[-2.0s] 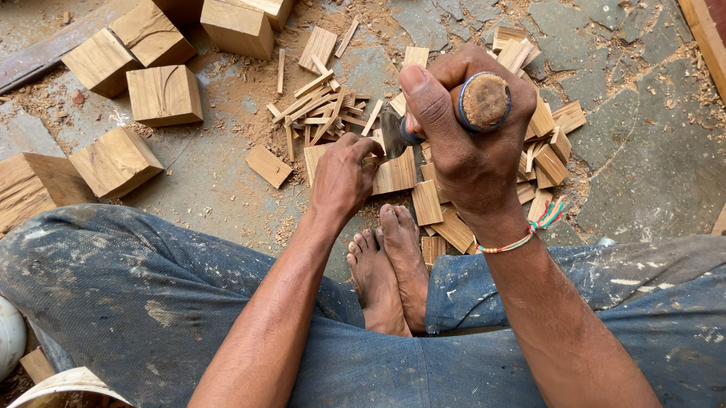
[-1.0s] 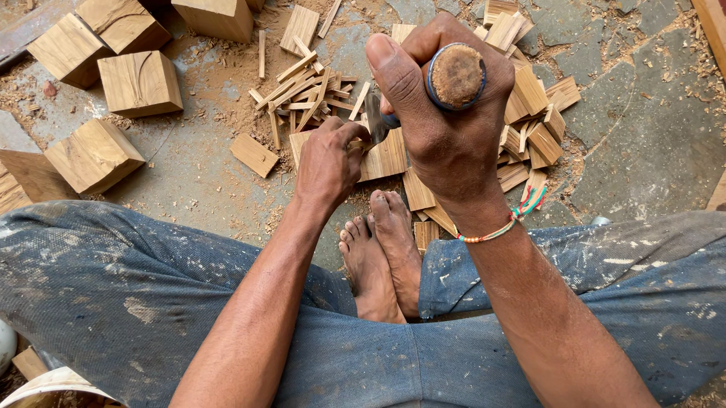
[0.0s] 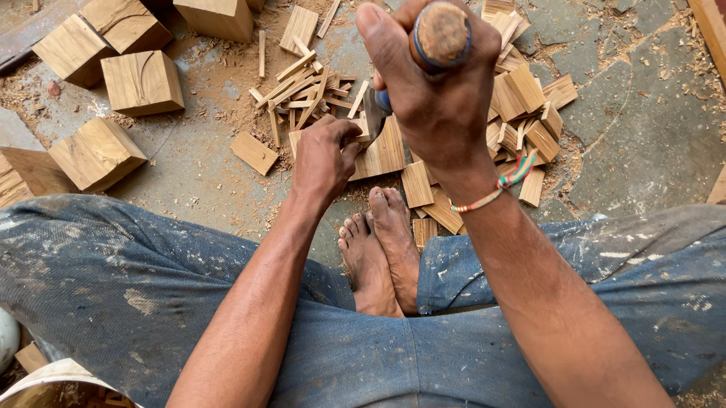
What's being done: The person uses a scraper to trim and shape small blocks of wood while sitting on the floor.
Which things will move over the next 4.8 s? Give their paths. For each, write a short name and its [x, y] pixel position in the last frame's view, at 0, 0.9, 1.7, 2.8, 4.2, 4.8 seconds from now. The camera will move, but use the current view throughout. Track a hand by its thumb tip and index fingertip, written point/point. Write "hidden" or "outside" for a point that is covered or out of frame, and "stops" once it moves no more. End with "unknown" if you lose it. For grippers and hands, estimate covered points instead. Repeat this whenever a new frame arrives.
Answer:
wood-handled chisel scraper with blue bands: [399, 82] [398, 89] [409, 102] [398, 78] [404, 83] [414, 62]
small thin piece of wood: [360, 138] [366, 142] hidden [364, 138] [364, 120] [345, 131]
left hand: [356, 143]/[360, 133] [358, 146]/[361, 152] [357, 139]/[363, 151] [346, 144]/[354, 143] [345, 128]/[352, 127] [342, 130]/[339, 120]
right hand: [366, 15]/[381, 45] [367, 33]/[390, 69] [395, 74]/[397, 91] [377, 18]/[397, 48] [365, 23]/[381, 59] [395, 8]/[412, 38]

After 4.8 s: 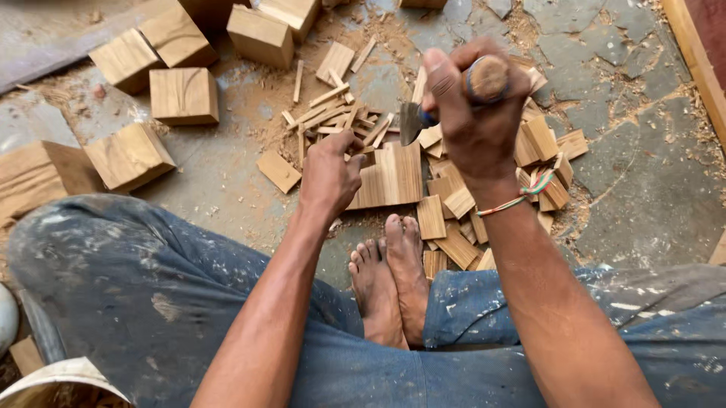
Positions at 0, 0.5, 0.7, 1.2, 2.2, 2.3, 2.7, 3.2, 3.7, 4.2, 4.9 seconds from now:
wood-handled chisel scraper with blue bands: [442, 107] [429, 123] [423, 124] [414, 127] [396, 114] [397, 119] [433, 123] [399, 129] [444, 129] [520, 153] [422, 133]
small thin piece of wood: [363, 159] [377, 168] [376, 168] [375, 166] [372, 165] [372, 167] [378, 162] [372, 163] [375, 158] [384, 170] [376, 169]
left hand: [361, 158]/[359, 148] [374, 170]/[372, 170] [369, 171]/[372, 167] [368, 170]/[371, 164] [363, 169]/[370, 164] [365, 169]/[369, 165] [368, 165]/[375, 167] [370, 164]/[372, 169] [370, 163]/[366, 159] [378, 171]/[385, 166] [373, 169]/[377, 169]
right hand: [431, 58]/[444, 85] [412, 62]/[428, 95] [405, 65]/[421, 107] [392, 77]/[412, 115] [358, 47]/[382, 87] [361, 55]/[382, 89] [409, 64]/[421, 103] [377, 77]/[395, 107] [446, 92]/[457, 109] [548, 88]/[556, 123] [404, 68]/[419, 113]

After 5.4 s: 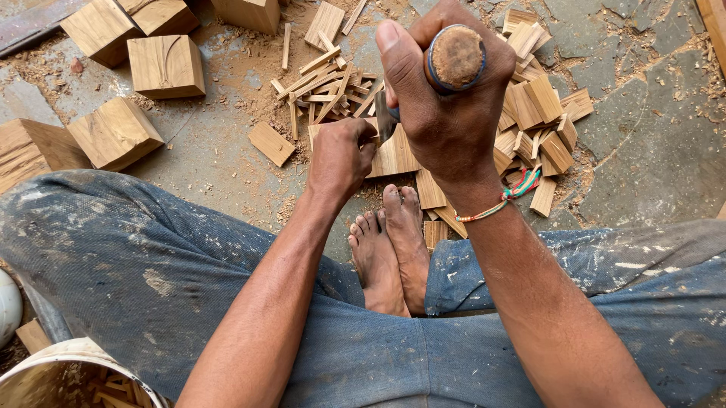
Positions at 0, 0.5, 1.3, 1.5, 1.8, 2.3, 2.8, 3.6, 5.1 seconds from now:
wood-handled chisel scraper with blue bands: [411, 95] [408, 94] [410, 91] [391, 82] [405, 80] [395, 107] [406, 110] [394, 120] [404, 91]
left hand: [372, 143]/[374, 139] [373, 138]/[377, 134] [364, 129]/[367, 123] [355, 133]/[364, 118] [356, 131]/[360, 129] [361, 139]/[363, 115] [360, 136]/[359, 131] [363, 131]/[364, 108] [357, 145]/[362, 130]
right hand: [389, 34]/[407, 76] [386, 36]/[402, 77] [375, 23]/[394, 60] [360, 21]/[382, 53] [380, 15]/[399, 55] [369, 41]/[384, 71] [379, 43]/[408, 61] [375, 65]/[388, 83] [382, 47]/[405, 85]

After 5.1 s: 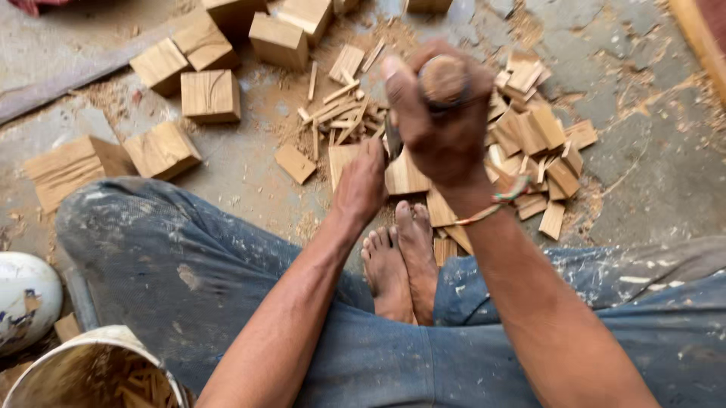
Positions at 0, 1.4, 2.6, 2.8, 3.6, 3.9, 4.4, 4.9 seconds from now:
wood-handled chisel scraper with blue bands: [412, 113] [400, 137] [501, 173] [486, 145] [436, 129] [423, 131] [484, 152] [442, 111]
small thin piece of wood: hidden hidden [397, 175] [389, 172] [392, 171] [384, 169] [372, 165] [379, 163]
left hand: [372, 169]/[377, 155] [367, 159]/[369, 146] [395, 179]/[394, 175] [388, 177]/[387, 174] [389, 173]/[391, 168] [395, 164]/[395, 154] [373, 162]/[375, 162] [377, 168]/[380, 157]
right hand: [393, 77]/[413, 109] [381, 92]/[393, 114] [520, 124]/[526, 159] [502, 92]/[509, 122] [420, 69]/[430, 106] [379, 91]/[391, 109] [500, 105]/[503, 140] [441, 50]/[444, 91]

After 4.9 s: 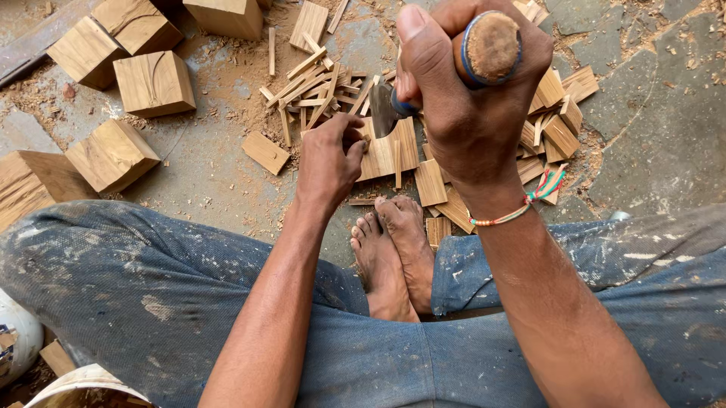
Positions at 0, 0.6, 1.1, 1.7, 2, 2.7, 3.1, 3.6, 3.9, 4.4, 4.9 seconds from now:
wood-handled chisel scraper with blue bands: [424, 88] [460, 91] [436, 86] [420, 95] [418, 92] [412, 113] [439, 101] [419, 94] [438, 86] [401, 97] [425, 96]
small thin piece of wood: [361, 136] [370, 134] [368, 140] [367, 140] [364, 138] [352, 139] [368, 133] [358, 132] [352, 133] [342, 136] [356, 140]
left hand: [359, 142]/[362, 129] [372, 142]/[372, 133] [371, 142]/[372, 136] [369, 141]/[371, 137] [365, 138]/[365, 137] [352, 136]/[350, 128] [355, 139]/[355, 134] [353, 137]/[358, 130] [358, 135]/[359, 130] [335, 135]/[335, 126] [350, 137]/[348, 132]
right hand: [416, 10]/[424, 63] [469, 26]/[469, 65] [426, 24]/[429, 54] [400, 33]/[402, 71] [403, 32]/[408, 64] [408, 58]/[416, 86] [441, 37]/[449, 75] [402, 35]/[410, 77] [413, 52]/[424, 91] [400, 40]/[410, 66] [415, 33]/[424, 76]

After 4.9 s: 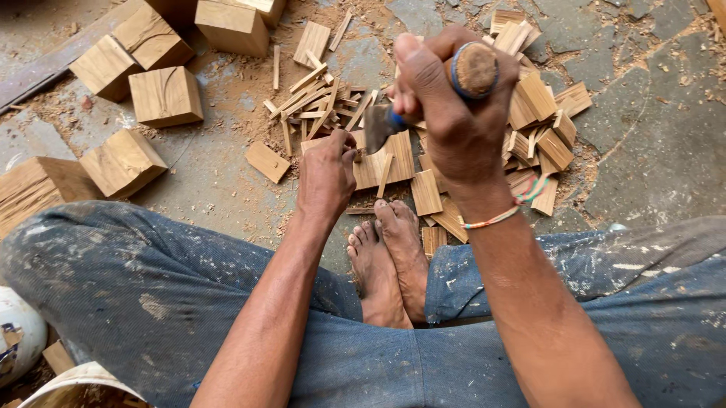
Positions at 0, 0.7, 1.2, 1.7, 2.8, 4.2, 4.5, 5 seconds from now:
wood-handled chisel scraper with blue bands: [415, 107] [399, 120] [395, 125] [422, 111] [389, 117] [385, 137] [377, 137] [563, 165]
small thin piece of wood: [356, 152] [357, 161] [351, 159] [366, 141] [338, 153] [349, 160] [359, 158] [377, 153]
left hand: [351, 149]/[349, 144] [348, 154]/[352, 148] [345, 158]/[346, 150] [359, 148]/[358, 144] [331, 151]/[333, 146] [340, 158]/[344, 149] [344, 154]/[343, 143] [331, 146]/[335, 139]
right hand: [404, 49]/[414, 88] [388, 66]/[398, 98] [383, 80]/[394, 109] [388, 80]/[394, 114] [384, 71]/[391, 99] [378, 97]/[386, 123] [362, 108]/[370, 127] [675, 132]/[647, 175]

